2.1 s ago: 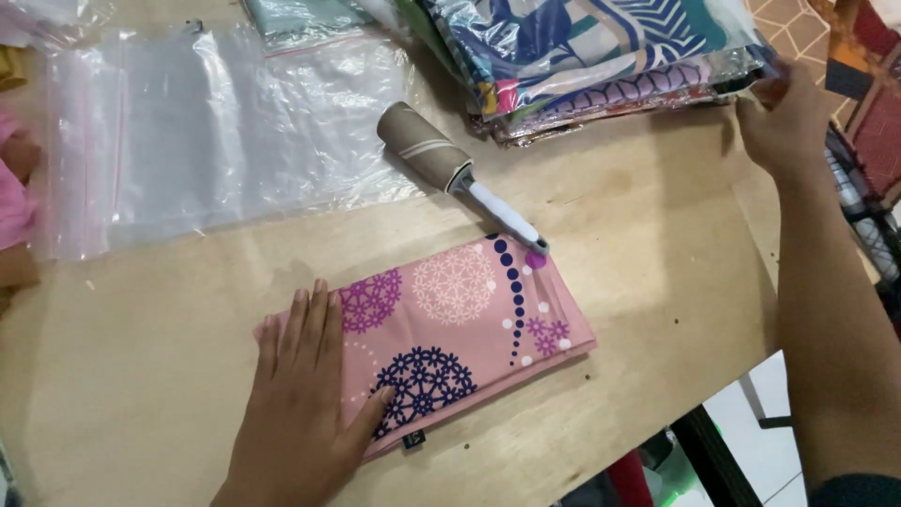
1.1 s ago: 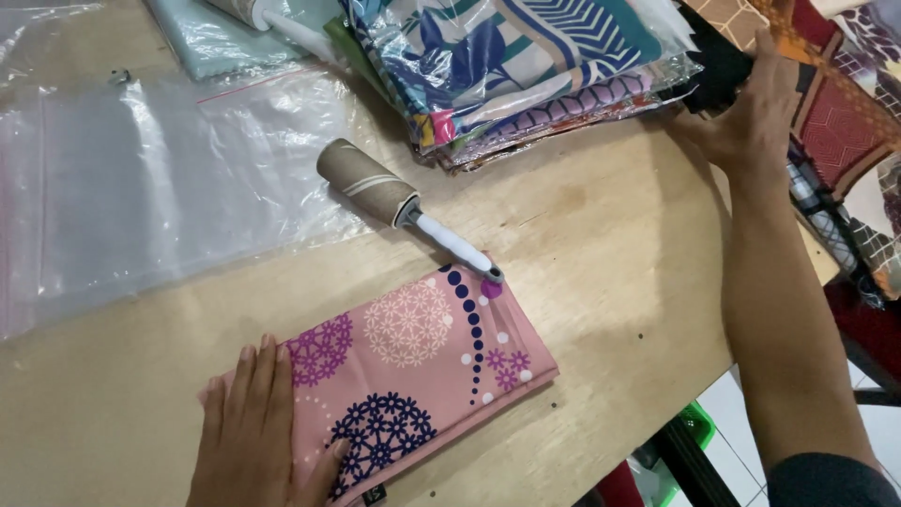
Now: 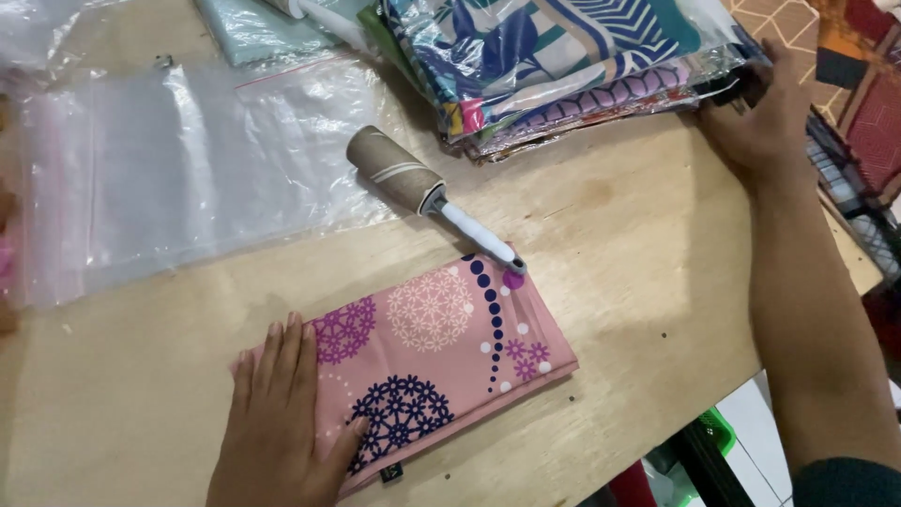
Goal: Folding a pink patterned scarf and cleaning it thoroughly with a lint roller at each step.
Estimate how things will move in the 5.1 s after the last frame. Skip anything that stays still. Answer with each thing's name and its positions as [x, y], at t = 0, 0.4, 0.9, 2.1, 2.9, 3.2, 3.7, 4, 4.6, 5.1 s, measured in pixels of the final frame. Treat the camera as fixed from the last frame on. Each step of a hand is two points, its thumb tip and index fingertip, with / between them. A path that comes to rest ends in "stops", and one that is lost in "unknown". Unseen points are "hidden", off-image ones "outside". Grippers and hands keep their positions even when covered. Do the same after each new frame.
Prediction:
lint roller with gray and white handle: [412, 183] [412, 183] [472, 283] [547, 288] [500, 350] [550, 274] [498, 352] [556, 270] [513, 319] [585, 282]
left hand: [367, 415]/[310, 327] [357, 427]/[297, 337] [354, 434]/[289, 344] [370, 438]/[287, 338] [370, 434]/[289, 337] [372, 435]/[289, 338] [372, 432]/[292, 336] [372, 432]/[295, 333] [369, 435]/[291, 339] [213, 399]/[212, 349]
right hand: [685, 103]/[758, 39] [598, 124]/[593, 114] [517, 382]/[510, 316] [592, 368]/[597, 336] [560, 402]/[557, 386] [587, 354]/[595, 321] [562, 391]/[562, 363] [596, 347]/[605, 315] [561, 378]/[566, 351] [644, 336]/[633, 337]

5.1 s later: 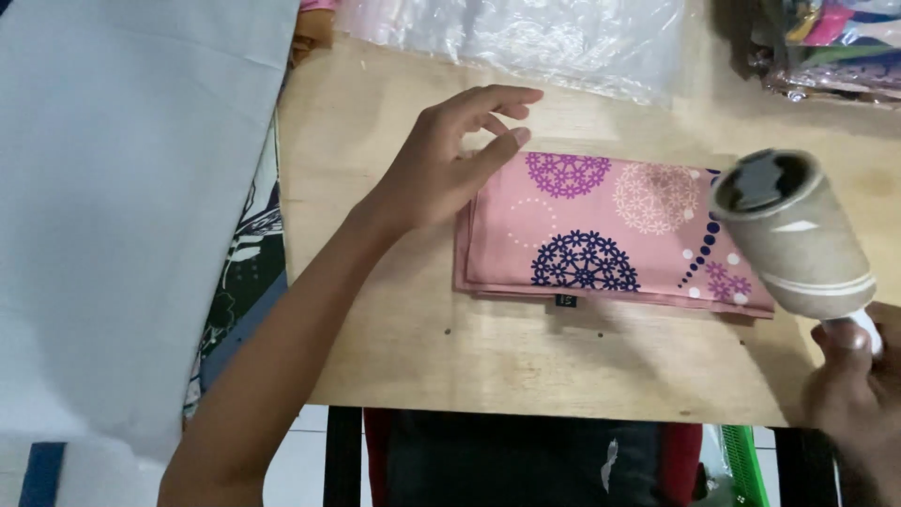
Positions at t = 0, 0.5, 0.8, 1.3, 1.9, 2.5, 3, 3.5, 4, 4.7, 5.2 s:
lint roller with gray and white handle: [805, 253] [563, 228] [563, 225] [568, 237] [569, 214] [575, 241] [559, 296] [572, 203] [574, 313] [694, 72] [562, 154]
left hand: [523, 136]/[540, 96] [552, 163]/[557, 149] [545, 151]/[546, 141] [543, 150]/[546, 141] [544, 149]/[543, 143] [545, 149]/[544, 144] [544, 150]/[545, 143] [543, 148]/[544, 143] [545, 148]/[546, 142] [640, 256]/[647, 245] [617, 294]/[614, 297]
right hand: [852, 326]/[830, 325] [639, 228]/[642, 249] [652, 196]/[655, 234] [653, 225]/[667, 189] [652, 204]/[663, 171] [685, 189]/[667, 234] [665, 232]/[660, 255] [683, 186]/[677, 231] [667, 226]/[657, 260] [756, 128]/[728, 188] [656, 116]/[650, 172]

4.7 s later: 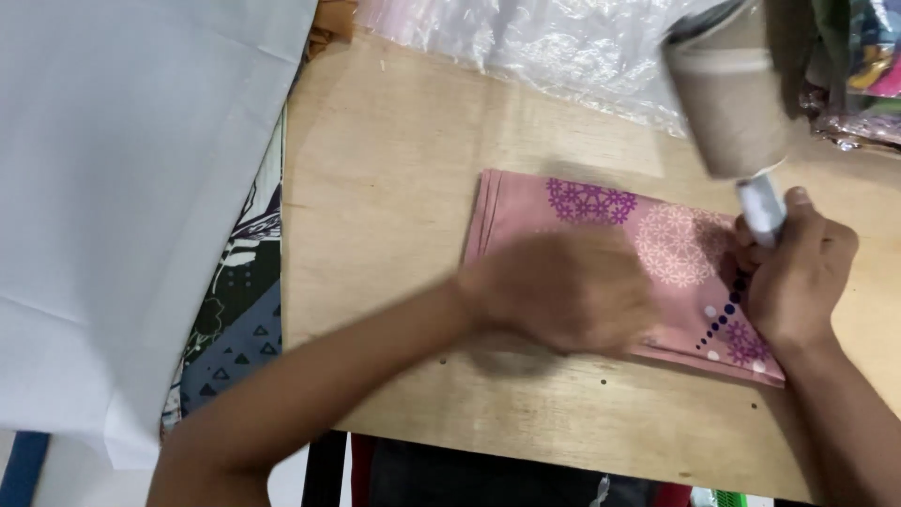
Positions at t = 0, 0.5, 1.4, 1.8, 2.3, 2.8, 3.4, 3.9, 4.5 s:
lint roller with gray and white handle: [736, 120] [582, 188] [824, 193] [644, 297] [682, 306] [740, 296] [772, 296] outside outside
left hand: [658, 326]/[667, 313] [626, 350]/[623, 352] [615, 279]/[605, 207] [568, 299]/[558, 183] [566, 294]/[559, 181] [565, 296]/[556, 181] [562, 292]/[553, 180] [564, 271]/[556, 167] [731, 359]/[772, 322]
right hand: [798, 189]/[759, 249] [690, 162]/[675, 219] [841, 333]/[887, 287] [688, 416]/[696, 374] [722, 424]/[735, 390] [765, 413]/[790, 383] [732, 432]/[770, 383] outside outside

